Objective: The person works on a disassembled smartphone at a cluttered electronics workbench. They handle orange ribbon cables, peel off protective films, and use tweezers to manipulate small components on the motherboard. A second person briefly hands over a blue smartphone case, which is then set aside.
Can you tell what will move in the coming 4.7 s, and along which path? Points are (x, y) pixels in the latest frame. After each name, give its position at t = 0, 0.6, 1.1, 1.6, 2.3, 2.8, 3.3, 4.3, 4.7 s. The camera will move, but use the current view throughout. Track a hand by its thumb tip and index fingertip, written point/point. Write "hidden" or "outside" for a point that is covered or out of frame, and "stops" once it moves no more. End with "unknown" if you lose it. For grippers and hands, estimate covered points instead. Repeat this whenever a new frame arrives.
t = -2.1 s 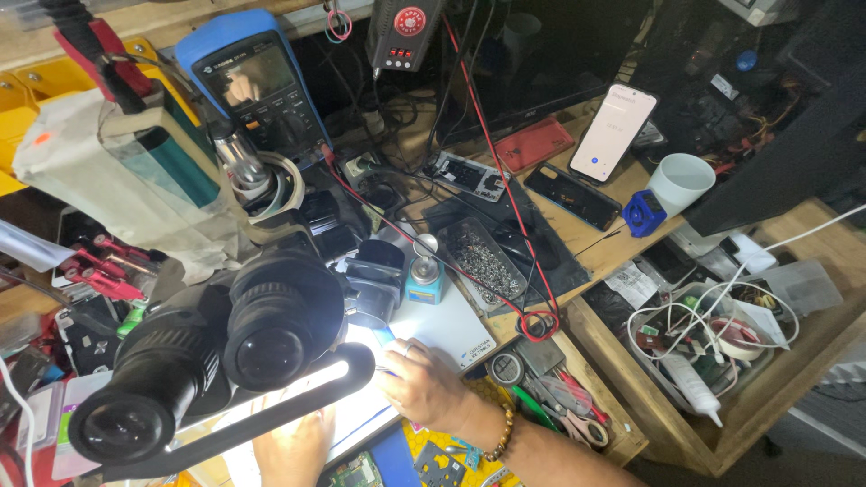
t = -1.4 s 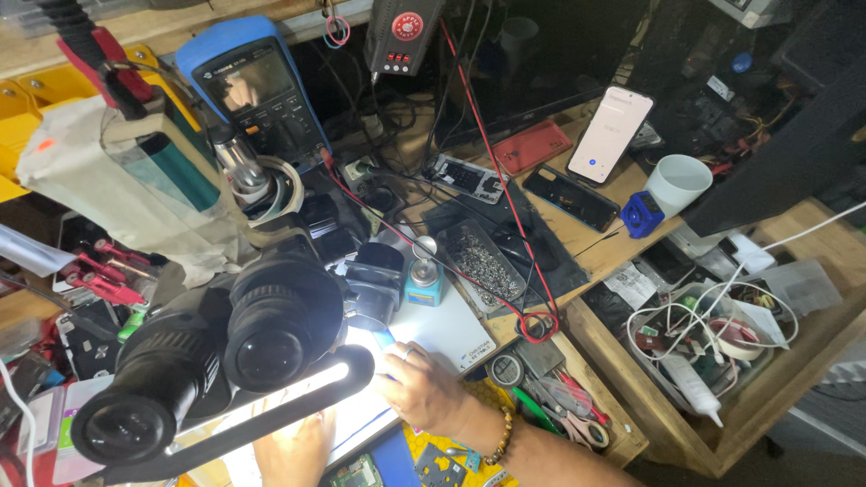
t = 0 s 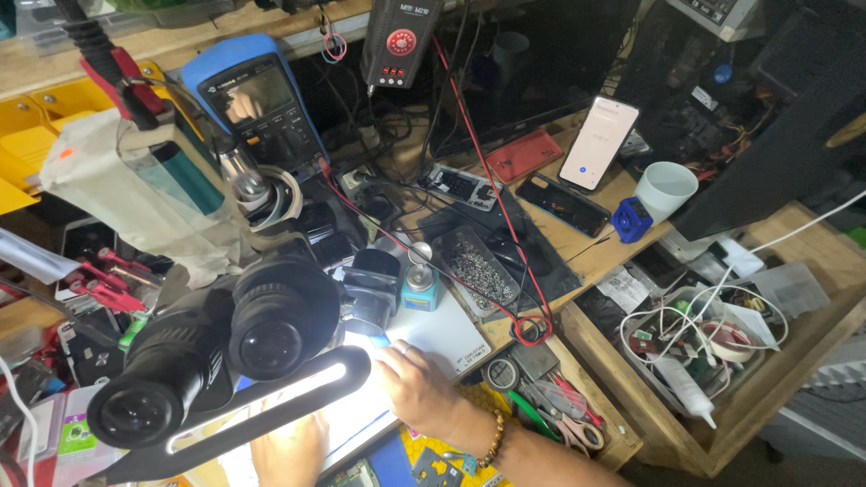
right hand: (382, 381)/(373, 364) (379, 387)/(374, 373) (377, 393)/(375, 382) (377, 391)/(370, 377) (376, 393)/(371, 373) stops

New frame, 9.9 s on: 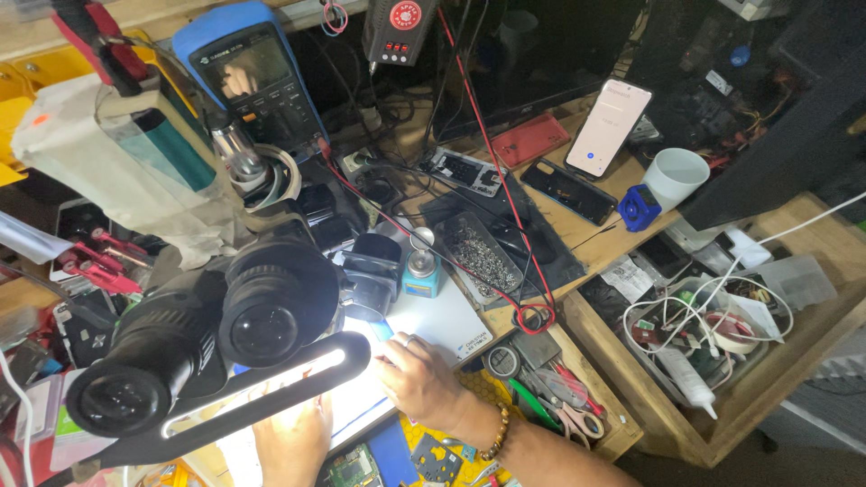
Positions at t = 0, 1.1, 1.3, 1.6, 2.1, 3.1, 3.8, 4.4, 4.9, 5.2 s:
metal tweezers: hidden hidden hidden hidden hidden (395, 348) (387, 346) (422, 393) (419, 399) (422, 401)
left hand: (321, 381)/(315, 369) (325, 378)/(318, 367) (324, 377)/(316, 368) (323, 376)/(314, 364) (327, 385)/(323, 369) (328, 360)/(324, 346) (321, 354)/(321, 338) (306, 417)/(308, 403) outside outside
right hand: (379, 376)/(379, 372) (381, 373)/(385, 370) (381, 371)/(385, 370) (382, 368)/(384, 366) (386, 360)/(389, 357) (390, 346)/(383, 339) (409, 347)/(399, 337) (446, 383)/(437, 376) (447, 395)/(435, 384) (440, 396)/(431, 383)

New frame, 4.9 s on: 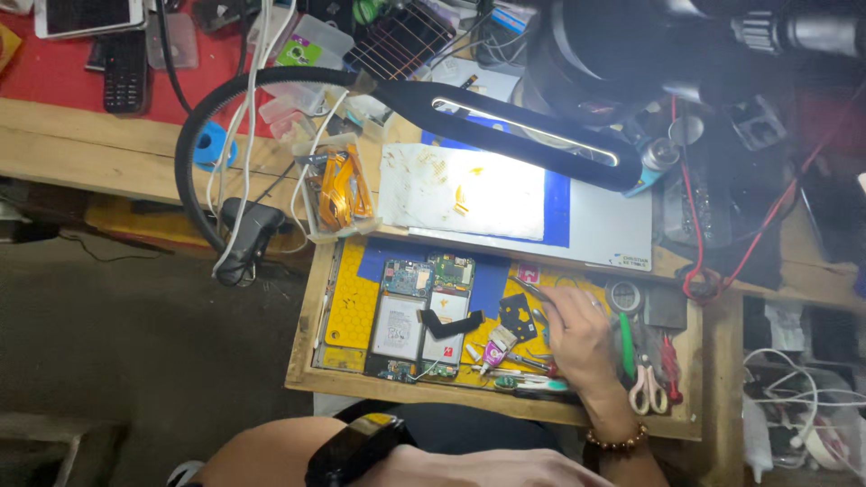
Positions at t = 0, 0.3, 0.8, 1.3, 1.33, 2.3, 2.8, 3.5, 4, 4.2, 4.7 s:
black flex cable: (449, 327) (449, 327) (449, 327) (449, 327) (449, 327) (448, 320) (458, 285) (471, 293) (484, 279) stops
metal tweezers: (532, 291) (531, 295) (518, 278) (510, 274) (509, 274) (512, 267) hidden hidden hidden hidden hidden
left hand: outside (469, 386)/(470, 368) (421, 330)/(415, 310) (419, 324)/(412, 308) (418, 324)/(412, 309) (421, 321)/(415, 314) (447, 289)/(444, 270) (457, 277)/(459, 261) (389, 282)/(384, 265) (409, 334)/(366, 292) (421, 347)/(367, 291)
right hand: (547, 306)/(545, 291) (539, 303)/(540, 288) (526, 289)/(525, 283) (520, 285)/(518, 277) (519, 285)/(517, 278) (467, 315)/(460, 289) (463, 291)/(456, 283) (470, 278)/(464, 285) (490, 264)/(479, 267) stops

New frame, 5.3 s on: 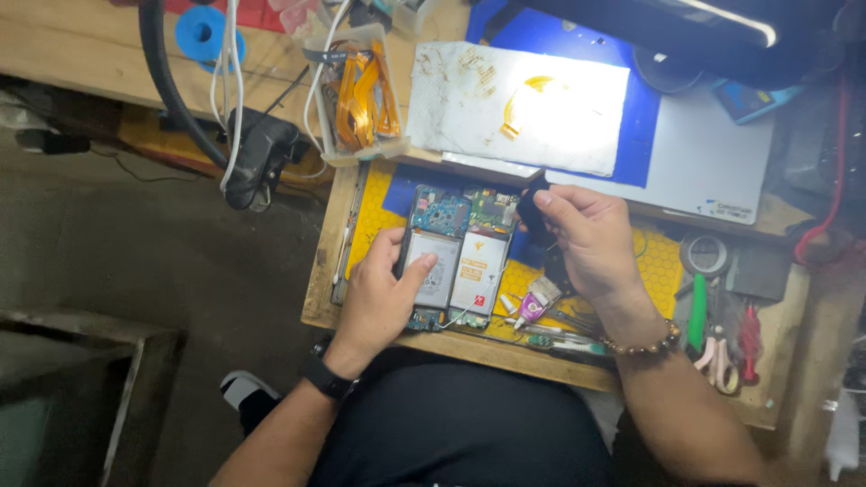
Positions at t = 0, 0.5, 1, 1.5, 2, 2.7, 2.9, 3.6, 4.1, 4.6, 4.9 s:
black flex cable: (532, 207) (533, 207) (534, 210) (525, 212) (528, 204) (533, 209) (522, 207) (500, 238) (501, 254) (497, 250) (504, 238)
opened smartphone with blue circuit board: (432, 260) (456, 240) (444, 219) (444, 221) (438, 244) (413, 232) (416, 235) stops
left hand: (430, 258)/(416, 237) (444, 234)/(440, 210) (444, 213)/(434, 192) (445, 219)/(433, 197) (435, 243)/(432, 221) (416, 232)/(388, 191) (417, 232)/(384, 195) (480, 251)/(473, 212) (504, 227)/(511, 207) (506, 223)/(506, 217) (506, 221)/(505, 219)
right hand: (539, 200)/(524, 205) (547, 187)/(529, 193) (547, 193)/(527, 197) (530, 201)/(515, 203) (528, 203)/(532, 177) (550, 191)/(542, 183) (550, 189)/(534, 186) (531, 210)/(514, 219) (535, 206)/(518, 229) (532, 209)/(523, 206) (529, 209)/(519, 209)

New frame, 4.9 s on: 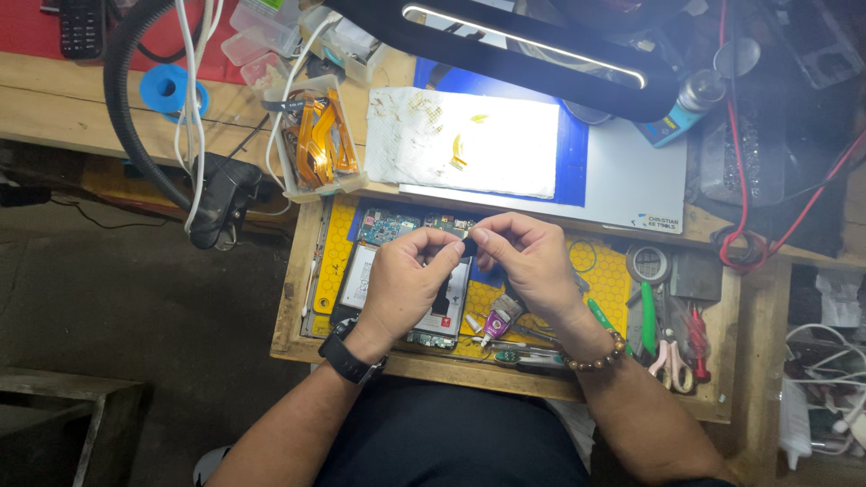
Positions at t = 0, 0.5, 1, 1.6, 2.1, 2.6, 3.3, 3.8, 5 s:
black flex cable: (460, 262) (463, 244) (423, 199) (426, 169) (438, 159) (471, 144) (486, 133) (491, 135) (472, 144)
curved orange ribbon cable: (461, 135) (461, 135) (459, 148) (456, 127) (418, 81) (429, 66) stops
left hand: (460, 246)/(460, 246) (454, 242)/(456, 240) (413, 195)/(418, 182) (418, 170)/(427, 156) (432, 167)/(441, 144) (479, 152)/(483, 130) (484, 147)/(487, 126) (483, 145)/(482, 133) (448, 164)/(465, 146)
right hand: (480, 235)/(472, 236) (478, 239)/(469, 235) (481, 158)/(458, 135) (472, 122)/(462, 127) (459, 89)/(446, 69) (544, 183)/(548, 157) (624, 236)/(633, 211) (604, 247)/(609, 229) outside

